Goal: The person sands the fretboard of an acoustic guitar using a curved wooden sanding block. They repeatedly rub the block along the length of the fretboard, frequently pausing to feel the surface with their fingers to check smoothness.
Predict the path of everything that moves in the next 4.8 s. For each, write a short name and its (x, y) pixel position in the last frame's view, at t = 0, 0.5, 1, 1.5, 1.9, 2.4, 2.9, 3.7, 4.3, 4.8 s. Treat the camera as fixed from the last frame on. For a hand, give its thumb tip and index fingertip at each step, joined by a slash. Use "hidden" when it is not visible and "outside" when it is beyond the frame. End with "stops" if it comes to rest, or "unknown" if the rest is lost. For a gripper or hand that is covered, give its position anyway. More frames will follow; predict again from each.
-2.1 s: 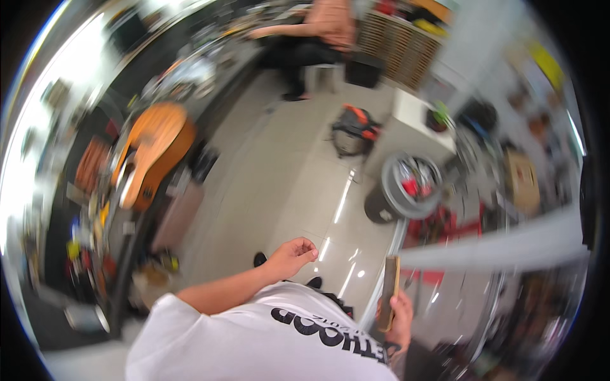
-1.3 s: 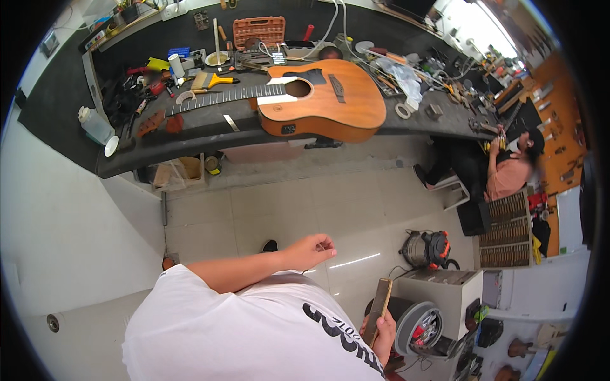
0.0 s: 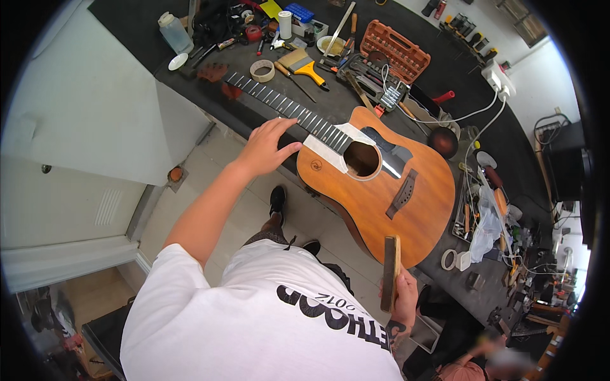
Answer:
curved wooden sanding block: (391, 273) (375, 226) (366, 160) (334, 112) (320, 114) (323, 118) (279, 88) (273, 85) (276, 88) (268, 85)
left hand: (298, 147)/(295, 121) (306, 132)/(316, 107) (225, 80)/(217, 70) (216, 84)/(214, 75) (212, 84)/(208, 75) unknown
right hand: (401, 274)/(388, 262) (384, 219)/(374, 217) (366, 157)/(367, 152) (335, 114)/(336, 106) (324, 117)/(322, 107) (328, 128)/(324, 111) (281, 97)/(280, 82) (272, 93)/(272, 81) (277, 96)/(276, 83) (268, 93)/(267, 79)

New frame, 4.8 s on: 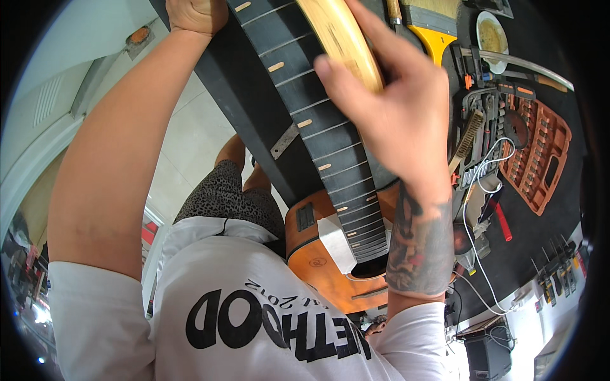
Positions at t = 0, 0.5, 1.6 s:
right hand: (328, 74)/(349, 16) (336, 91)/(359, 29) (325, 75)/(347, 18)

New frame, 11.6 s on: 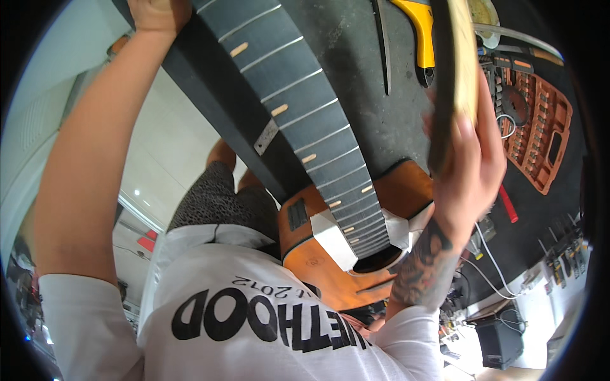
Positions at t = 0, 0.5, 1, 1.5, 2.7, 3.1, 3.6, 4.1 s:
curved wooden sanding block: (455, 76) (482, 153) (466, 161) (462, 162) (463, 170) (469, 160) (477, 158) (474, 149)
acoustic guitar: (362, 233) (356, 240) (344, 239) stops
right hand: (462, 107)/(468, 72) (477, 178)/(487, 150) (467, 180)/(475, 154) (468, 179)/(477, 154) (472, 180)/(484, 154) (470, 179)/(481, 152) (471, 179)/(484, 152) (463, 184)/(483, 158)

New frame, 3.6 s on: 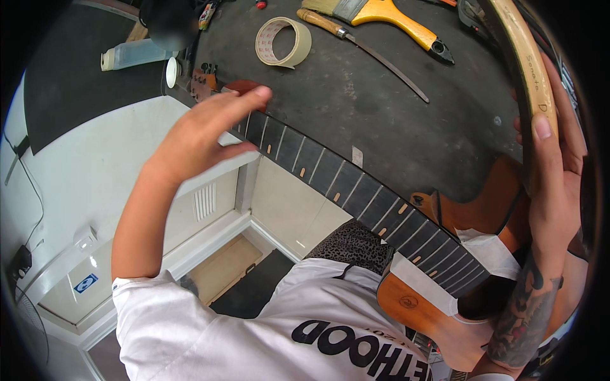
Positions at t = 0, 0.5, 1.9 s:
curved wooden sanding block: (530, 81) (516, 72) (449, 161)
acoustic guitar: (450, 267) (450, 267) (452, 254)
left hand: (247, 146)/(269, 92) (294, 180)/(257, 125) (260, 134)/(229, 92)
right hand: (538, 117)/(535, 66) (535, 132)/(538, 74) (453, 223)/(463, 152)

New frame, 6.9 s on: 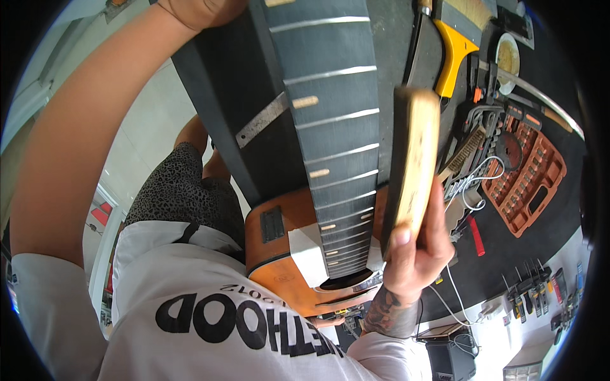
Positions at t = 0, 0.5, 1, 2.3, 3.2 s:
curved wooden sanding block: (412, 170) (397, 196) (437, 49) (440, 182) (447, 184)
right hand: (398, 222)/(432, 176) (376, 252)/(410, 203) (435, 86)/(455, 32) (433, 223)/(454, 192) (435, 224)/(458, 189)

